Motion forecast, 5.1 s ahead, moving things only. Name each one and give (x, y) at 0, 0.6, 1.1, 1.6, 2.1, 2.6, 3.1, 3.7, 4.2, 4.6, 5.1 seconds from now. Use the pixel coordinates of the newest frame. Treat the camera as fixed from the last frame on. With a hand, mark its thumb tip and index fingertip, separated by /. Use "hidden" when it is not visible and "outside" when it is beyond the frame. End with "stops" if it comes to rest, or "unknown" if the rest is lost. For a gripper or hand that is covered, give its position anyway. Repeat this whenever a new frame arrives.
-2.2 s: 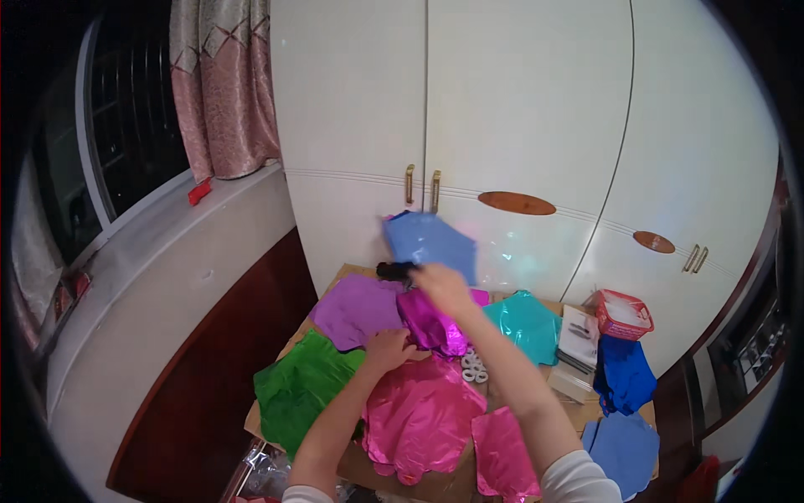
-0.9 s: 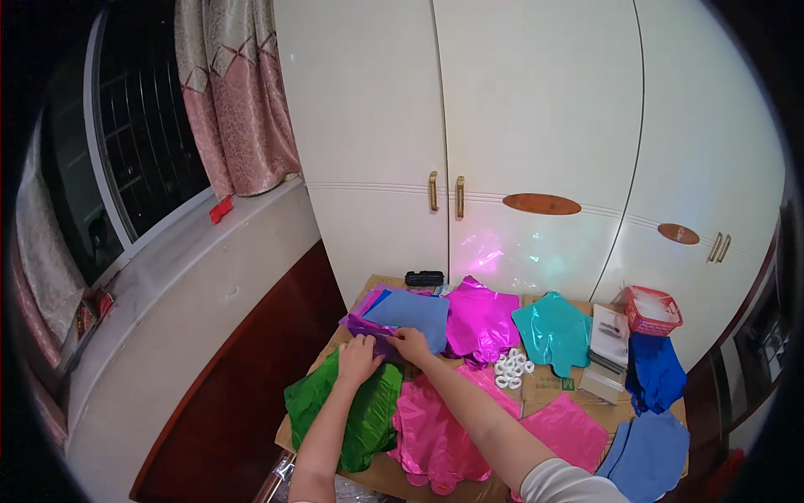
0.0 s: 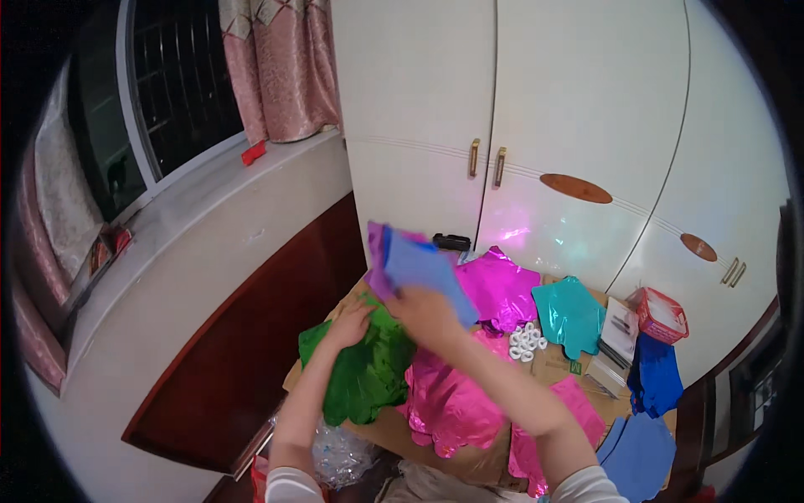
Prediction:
stack of colored foil star balloons: (418, 274) (365, 357) (360, 360) (419, 305) (609, 373) (554, 431) (549, 432) (527, 453) stops
left hand: (369, 320)/(373, 304) (315, 402)/(307, 387) (320, 402)/(319, 399) (336, 397)/(322, 378) (435, 420)/(431, 391) (502, 443)/(501, 417) (500, 426)/(509, 395) (497, 498)/(501, 498) (503, 497)/outside (500, 484)/outside (509, 489)/outside
right hand: (402, 309)/(398, 304) (341, 411)/(345, 406) (333, 400)/(339, 395) (444, 310)/(441, 304) (573, 448)/(573, 432) (513, 491)/(516, 477) (578, 422)/(590, 400) (566, 441)/(562, 437) (541, 384)/(538, 379) (550, 392)/(553, 395) (559, 394)/(559, 396)

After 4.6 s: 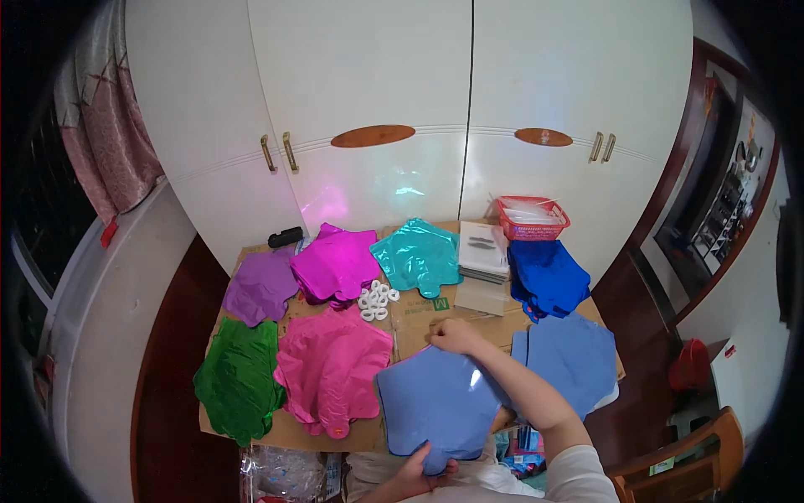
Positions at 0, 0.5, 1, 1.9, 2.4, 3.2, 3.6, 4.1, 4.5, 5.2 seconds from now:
stack of colored foil star balloons: (438, 402) (443, 405) (440, 397) (447, 378) (444, 375) (462, 377) stops
left hand: (427, 442)/(451, 456) (436, 444)/(457, 456) (445, 444)/(460, 452) (446, 421)/(455, 428) (426, 410)/(433, 412) (426, 387)/(417, 377) (433, 389)/(426, 381) (427, 393)/(437, 360) (437, 397)/(440, 356) (430, 400)/(440, 355)
right hand: (427, 337)/(435, 339) (439, 335)/(443, 337) (433, 332)/(443, 331) (439, 346)/(439, 324) (436, 372)/(436, 353) (437, 375)/(437, 354) (447, 362)/(452, 356) (450, 358)/(456, 352) (454, 355)/(459, 349) (437, 406)/(443, 388)

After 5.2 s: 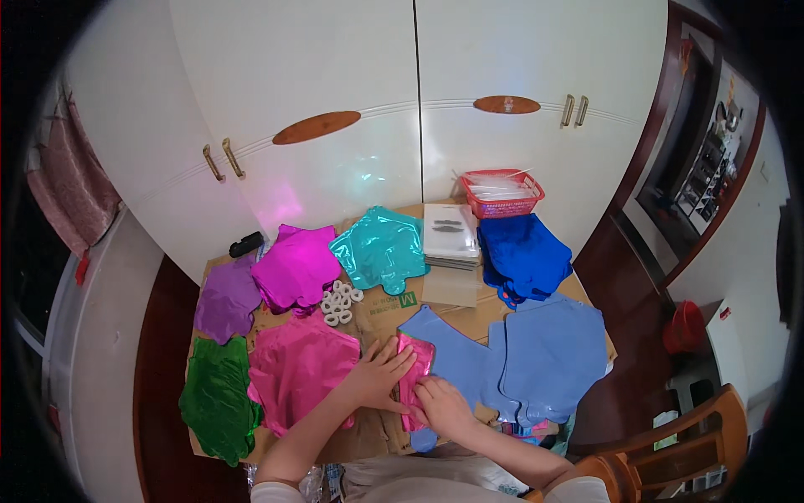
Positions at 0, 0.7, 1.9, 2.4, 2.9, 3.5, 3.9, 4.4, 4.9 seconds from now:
stack of colored foil star balloons: (437, 375) (434, 377) (428, 369) (417, 365) (418, 368) (415, 369) (413, 367) (418, 370) (424, 375)
left hand: (408, 402)/(413, 354) (409, 419)/(415, 361) (421, 424)/(416, 360) (421, 424)/(413, 368) (402, 352)/(396, 350) (393, 360)/(388, 357) (434, 393)/(444, 367) (430, 361)/(423, 325) (425, 357)/(422, 323)
right hand: (416, 408)/(419, 389) (421, 422)/(420, 391) (455, 362)/(469, 331) (429, 405)/(433, 376) (431, 405)/(429, 382) (430, 409)/(424, 387) (430, 412)/(427, 397) (432, 417)/(426, 393) (450, 379)/(439, 363)

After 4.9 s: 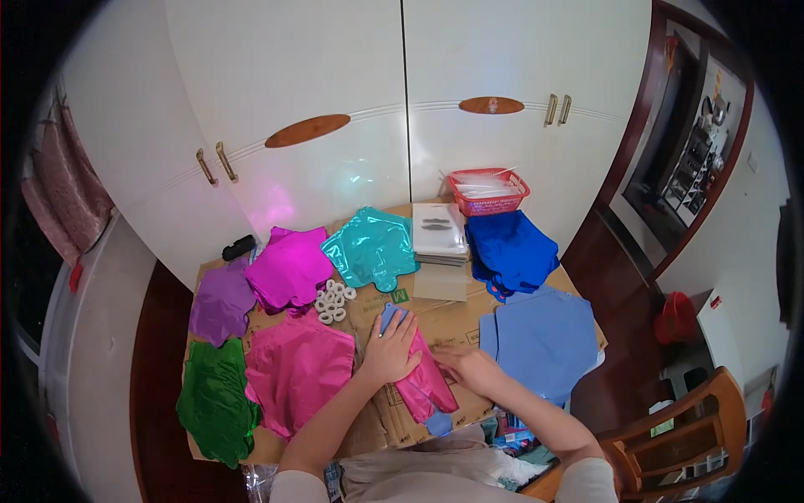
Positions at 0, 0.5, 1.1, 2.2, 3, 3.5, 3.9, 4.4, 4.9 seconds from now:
stack of colored foil star balloons: (418, 370) (418, 372) (416, 370) (410, 364) (411, 364) (416, 369) (422, 389) (431, 393) (433, 399)
left hand: (419, 353)/(415, 319) (417, 353)/(413, 320) (419, 350)/(415, 319) (403, 371)/(392, 372) (404, 375)/(389, 371) (400, 378)/(393, 371) (398, 386)/(408, 370) (399, 393)/(411, 378) (415, 428)/(412, 384)
right hand: (445, 372)/(433, 357) (450, 392)/(438, 375) (415, 388)/(423, 383) (417, 391)/(415, 379) (419, 393)/(416, 384) (417, 389)/(424, 381) (420, 392)/(424, 378) (444, 370)/(432, 360) (448, 390)/(427, 369)

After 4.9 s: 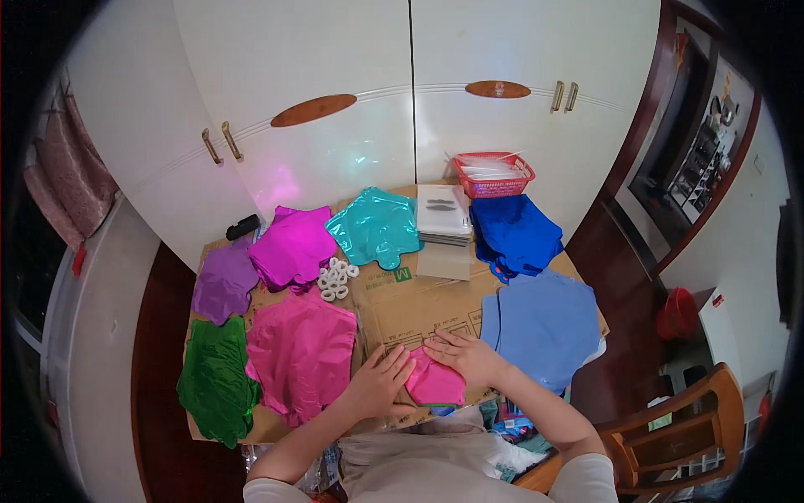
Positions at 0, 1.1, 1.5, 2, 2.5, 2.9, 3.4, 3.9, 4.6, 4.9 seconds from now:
left hand: (415, 408)/(413, 363) (404, 385)/(405, 380) (398, 380)/(400, 375) (402, 377)/(402, 377) (396, 370)/(398, 369) (400, 360)/(396, 354) (408, 360)/(401, 358) (409, 382)/(411, 375) stops
right hand: (449, 370)/(429, 347) (441, 376)/(439, 372) (443, 364)/(438, 363) (443, 366)/(442, 356) (440, 366)/(440, 364) (440, 349)/(440, 347) (442, 342)/(441, 336) (438, 352)/(428, 336) (441, 370)/(434, 354) (438, 381)/(431, 356)

